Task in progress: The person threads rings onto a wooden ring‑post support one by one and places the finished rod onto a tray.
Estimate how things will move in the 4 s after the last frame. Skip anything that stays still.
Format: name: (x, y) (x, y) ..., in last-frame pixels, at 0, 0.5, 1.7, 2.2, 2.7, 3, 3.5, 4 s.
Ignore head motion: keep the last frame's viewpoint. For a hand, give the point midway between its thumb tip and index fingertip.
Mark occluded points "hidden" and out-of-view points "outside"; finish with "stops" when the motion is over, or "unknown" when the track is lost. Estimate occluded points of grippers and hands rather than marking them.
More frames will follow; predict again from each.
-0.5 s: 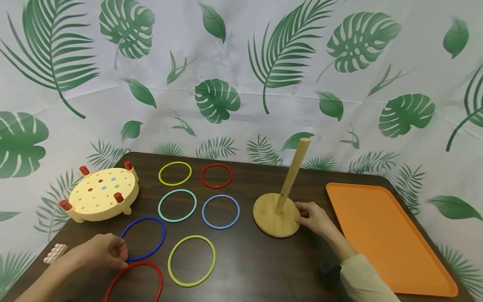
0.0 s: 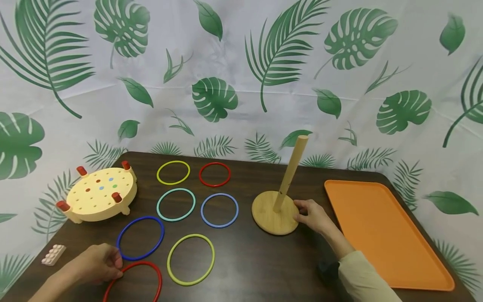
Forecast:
red ring: (133, 286) (136, 286) (234, 188) (283, 155) (290, 167) (281, 191) (275, 205) (276, 207)

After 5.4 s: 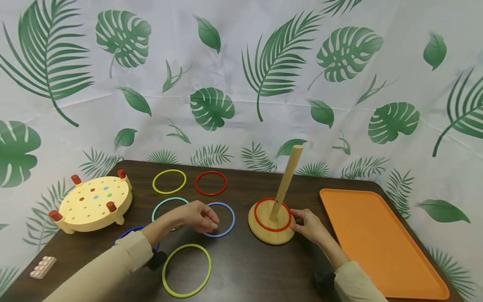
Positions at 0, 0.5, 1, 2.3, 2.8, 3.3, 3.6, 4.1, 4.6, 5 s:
yellow-green ring: (187, 270) (187, 270) (187, 270) (209, 258) (243, 220) (276, 185) (290, 171) (298, 161) (281, 184) (272, 207)
left hand: (219, 226) (197, 240) (190, 247) (201, 237) (227, 206) (252, 178) (265, 166) (274, 160) (264, 183) (257, 202)

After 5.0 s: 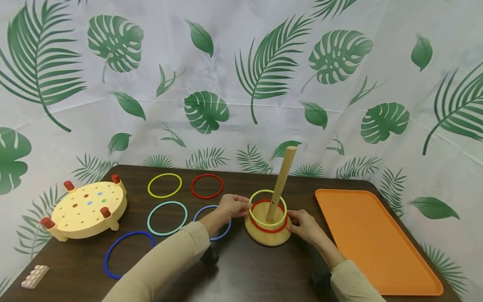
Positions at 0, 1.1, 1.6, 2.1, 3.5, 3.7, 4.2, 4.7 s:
left hand: (253, 203) (256, 209) (252, 207) (229, 204) (133, 226) (128, 230) (124, 236) (122, 241)

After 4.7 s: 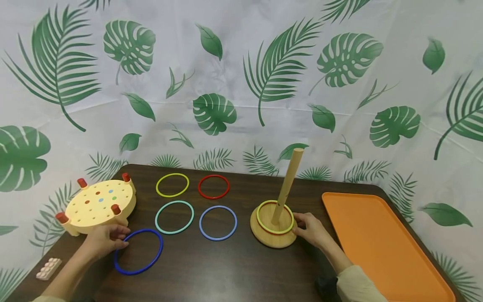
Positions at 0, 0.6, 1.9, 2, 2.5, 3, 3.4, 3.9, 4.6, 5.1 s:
dark blue ring: (139, 252) (142, 254) (204, 217) (211, 212) (250, 191) (281, 173) (297, 168) (294, 175) (280, 199) (275, 209)
left hand: (131, 238) (131, 242) (193, 202) (199, 199) (234, 178) (263, 163) (278, 158) (277, 168) (266, 192) (261, 202)

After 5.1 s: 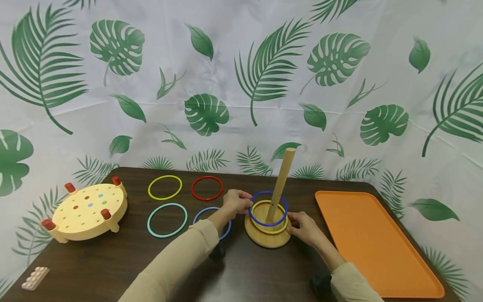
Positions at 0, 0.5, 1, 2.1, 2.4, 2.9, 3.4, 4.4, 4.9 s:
light blue ring: (212, 225) (212, 225) (212, 225) (212, 225) (212, 225) (213, 225) (214, 227) (241, 188) (261, 169)
left hand: (254, 202) (257, 205) (258, 206) (217, 202) (210, 206) (207, 211) (206, 213) (228, 180) (245, 160)

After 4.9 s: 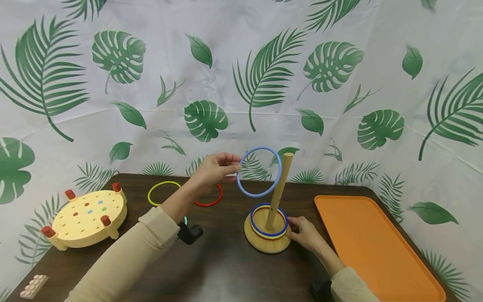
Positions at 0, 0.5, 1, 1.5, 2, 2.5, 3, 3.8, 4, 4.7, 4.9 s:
light blue ring: (259, 172) (281, 166) (286, 177) (277, 198) (270, 211) (269, 217) stops
left hand: (243, 164) (263, 158) (269, 170) (262, 191) (257, 203) (256, 208) (257, 210) (242, 204) (229, 201) (184, 203) (175, 204)

